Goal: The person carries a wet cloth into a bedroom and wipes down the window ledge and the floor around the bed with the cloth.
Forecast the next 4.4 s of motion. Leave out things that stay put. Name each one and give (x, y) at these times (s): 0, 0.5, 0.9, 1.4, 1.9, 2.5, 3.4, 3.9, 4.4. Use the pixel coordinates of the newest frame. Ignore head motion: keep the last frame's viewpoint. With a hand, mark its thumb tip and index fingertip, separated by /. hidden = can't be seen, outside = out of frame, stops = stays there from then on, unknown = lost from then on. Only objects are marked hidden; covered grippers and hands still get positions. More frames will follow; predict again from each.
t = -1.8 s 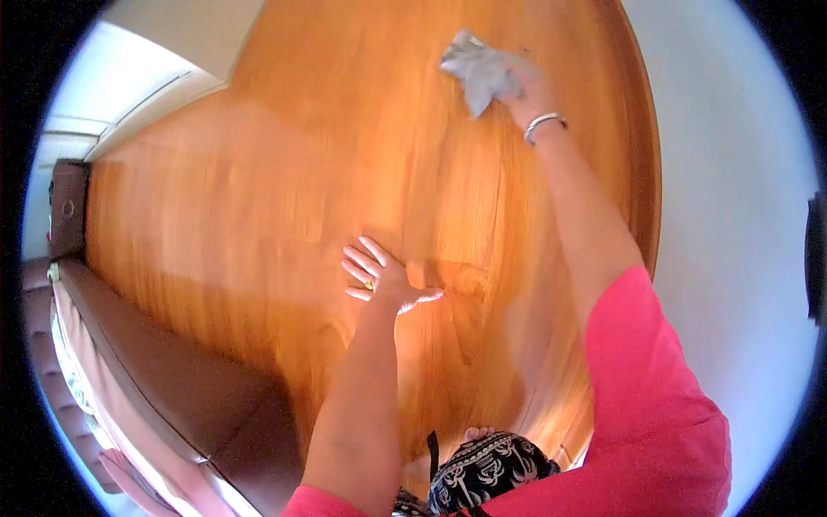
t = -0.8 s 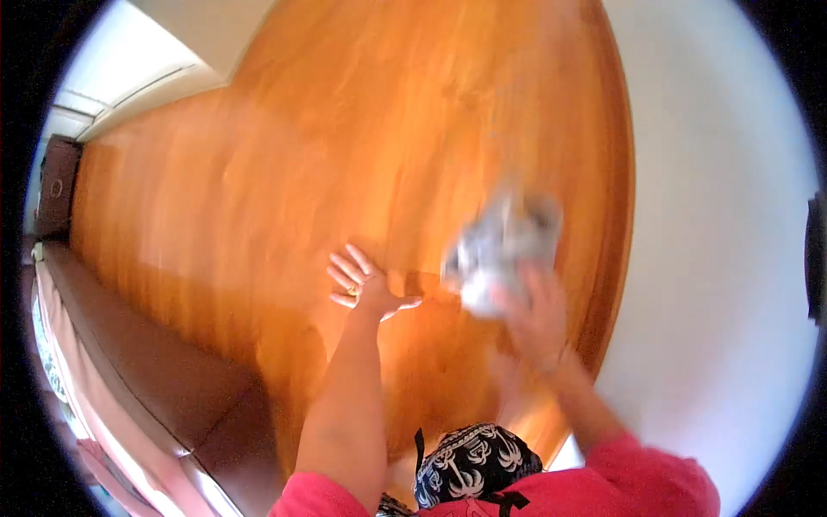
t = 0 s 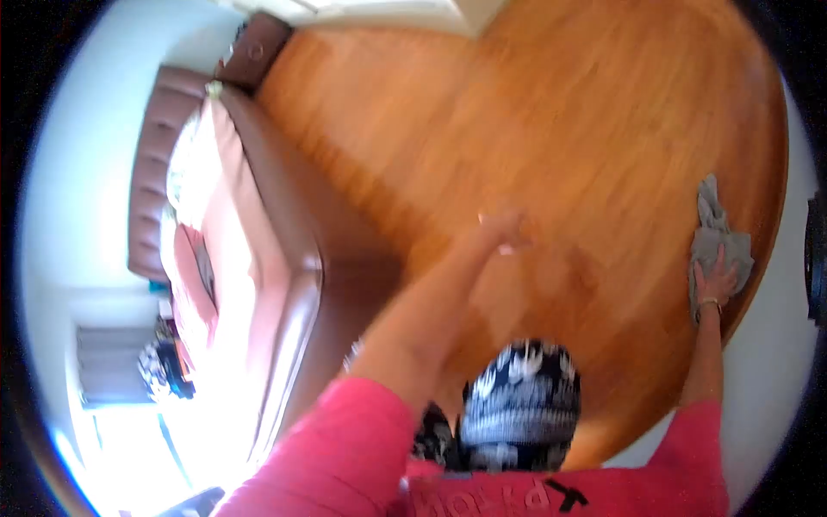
gray cloth: (717, 252) (679, 267) (409, 222) (515, 150) (373, 236) (480, 97) (443, 75) (506, 76) (327, 94)
left hand: (536, 247)/(522, 201) (394, 180)/(399, 161) (365, 152)/(359, 136) (384, 192)/(388, 174) (375, 169)/(359, 134) (368, 169)/(366, 148) (337, 161)/(331, 141) (342, 140)/(336, 139) (308, 120)/(305, 133)
right hand: (700, 261)/(721, 240) (674, 300)/(687, 271) (433, 270)/(412, 251) (524, 179)/(512, 148) (397, 245)/(379, 229) (474, 111)/(479, 86) (445, 94)/(445, 64) (512, 96)/(516, 69) (335, 102)/(325, 96)

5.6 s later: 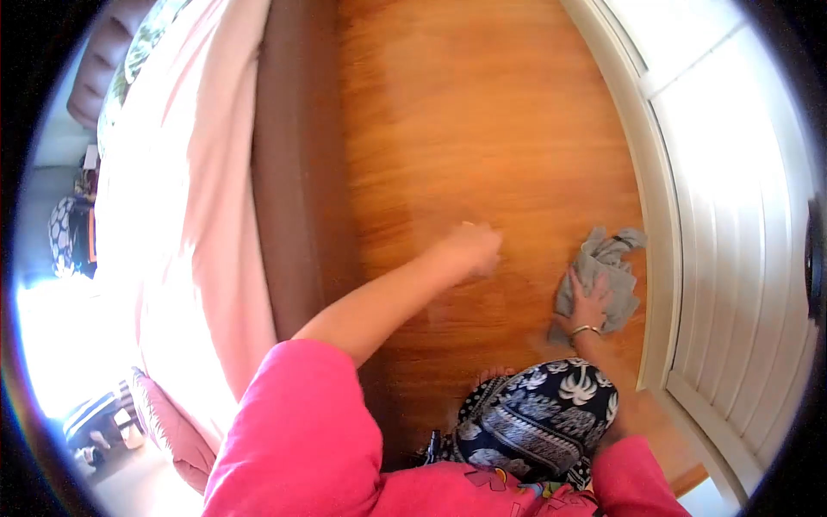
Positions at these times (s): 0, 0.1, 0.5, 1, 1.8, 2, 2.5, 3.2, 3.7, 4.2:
gray cloth: (602, 279) (608, 266) (516, 207) (367, 190) (388, 123) (388, 60) (542, 43) (543, 33) (381, 28) outside
left hand: (495, 262)/(494, 249) (465, 240)/(463, 227) (438, 156)/(437, 124) (389, 157)/(381, 124) (404, 145)/(399, 95) (397, 184)/(402, 149) (435, 100)/(420, 128) (451, 25)/(427, 28) (397, 28)/(369, 21) outside
right hand: (567, 320)/(577, 272) (590, 310)/(591, 271) (528, 248)/(498, 208) (373, 215)/(366, 178) (388, 148)/(373, 130) (386, 62)/(392, 41) (526, 55)/(533, 36) (551, 36)/(544, 8) outside outside

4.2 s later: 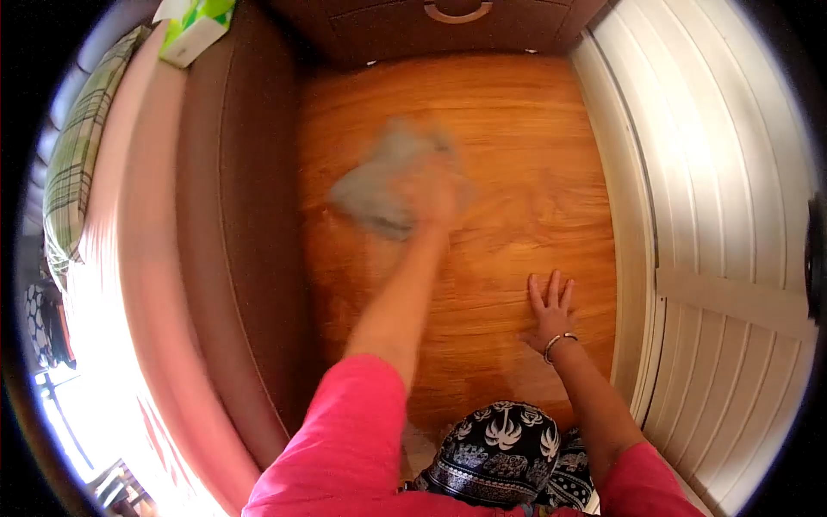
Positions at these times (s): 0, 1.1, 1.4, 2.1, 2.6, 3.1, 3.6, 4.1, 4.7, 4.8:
gray cloth: (395, 181) (577, 173) (590, 268) (584, 421) (570, 475) outside outside outside outside outside
left hand: (443, 181)/(430, 170) (595, 222)/(601, 214) (603, 302)/(605, 296) (577, 445)/(589, 414) outside outside outside outside outside outside
right hand: (524, 338)/(533, 278) (526, 334)/(536, 277) (550, 331)/(548, 319) (598, 496)/(609, 482) (557, 474)/(576, 464) outside outside outside outside outside

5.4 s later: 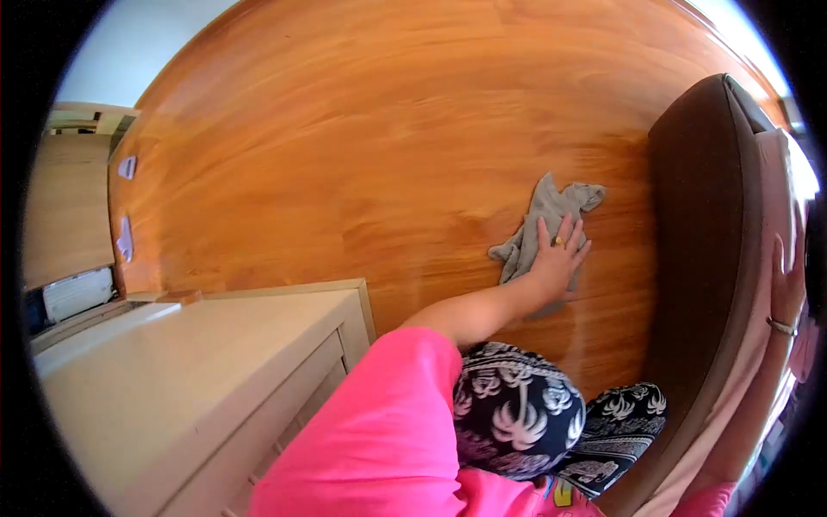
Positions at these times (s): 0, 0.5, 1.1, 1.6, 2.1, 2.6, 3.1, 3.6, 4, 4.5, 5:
gray cloth: (545, 235) (352, 144) (428, 308) (313, 171) (541, 223) (341, 49) (704, 263) (509, 42) (693, 63) outside outside
left hand: (573, 293)/(592, 243) (371, 161)/(375, 116) (417, 356)/(452, 339) (319, 147)/(318, 121) (509, 261)/(553, 238) (352, 37)/(336, 10) (680, 262)/(687, 165) (574, 150)/(475, 101) (584, 159)/(481, 98) (578, 148)/(483, 98) (570, 148)/(473, 94)

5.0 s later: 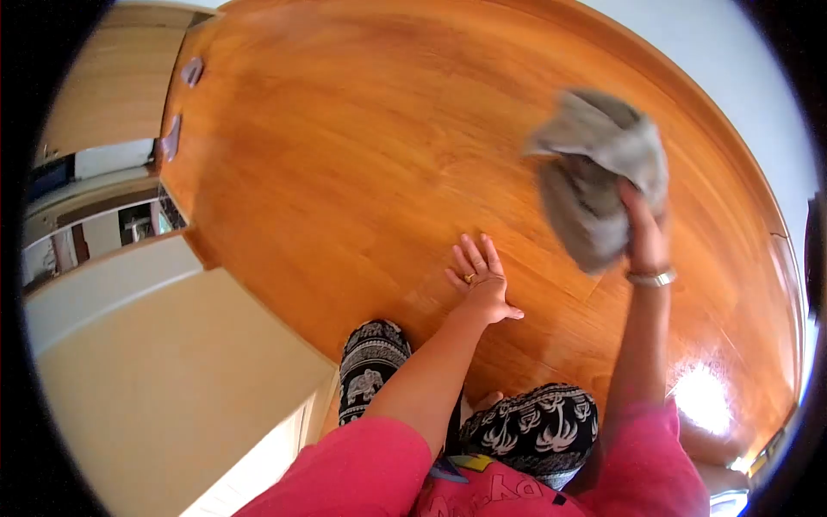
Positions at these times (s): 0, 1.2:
gray cloth: (600, 176) (533, 277)
left hand: (521, 310)/(480, 236) (311, 318)/(305, 288)
right hand: (614, 184)/(622, 151) (505, 311)/(555, 217)

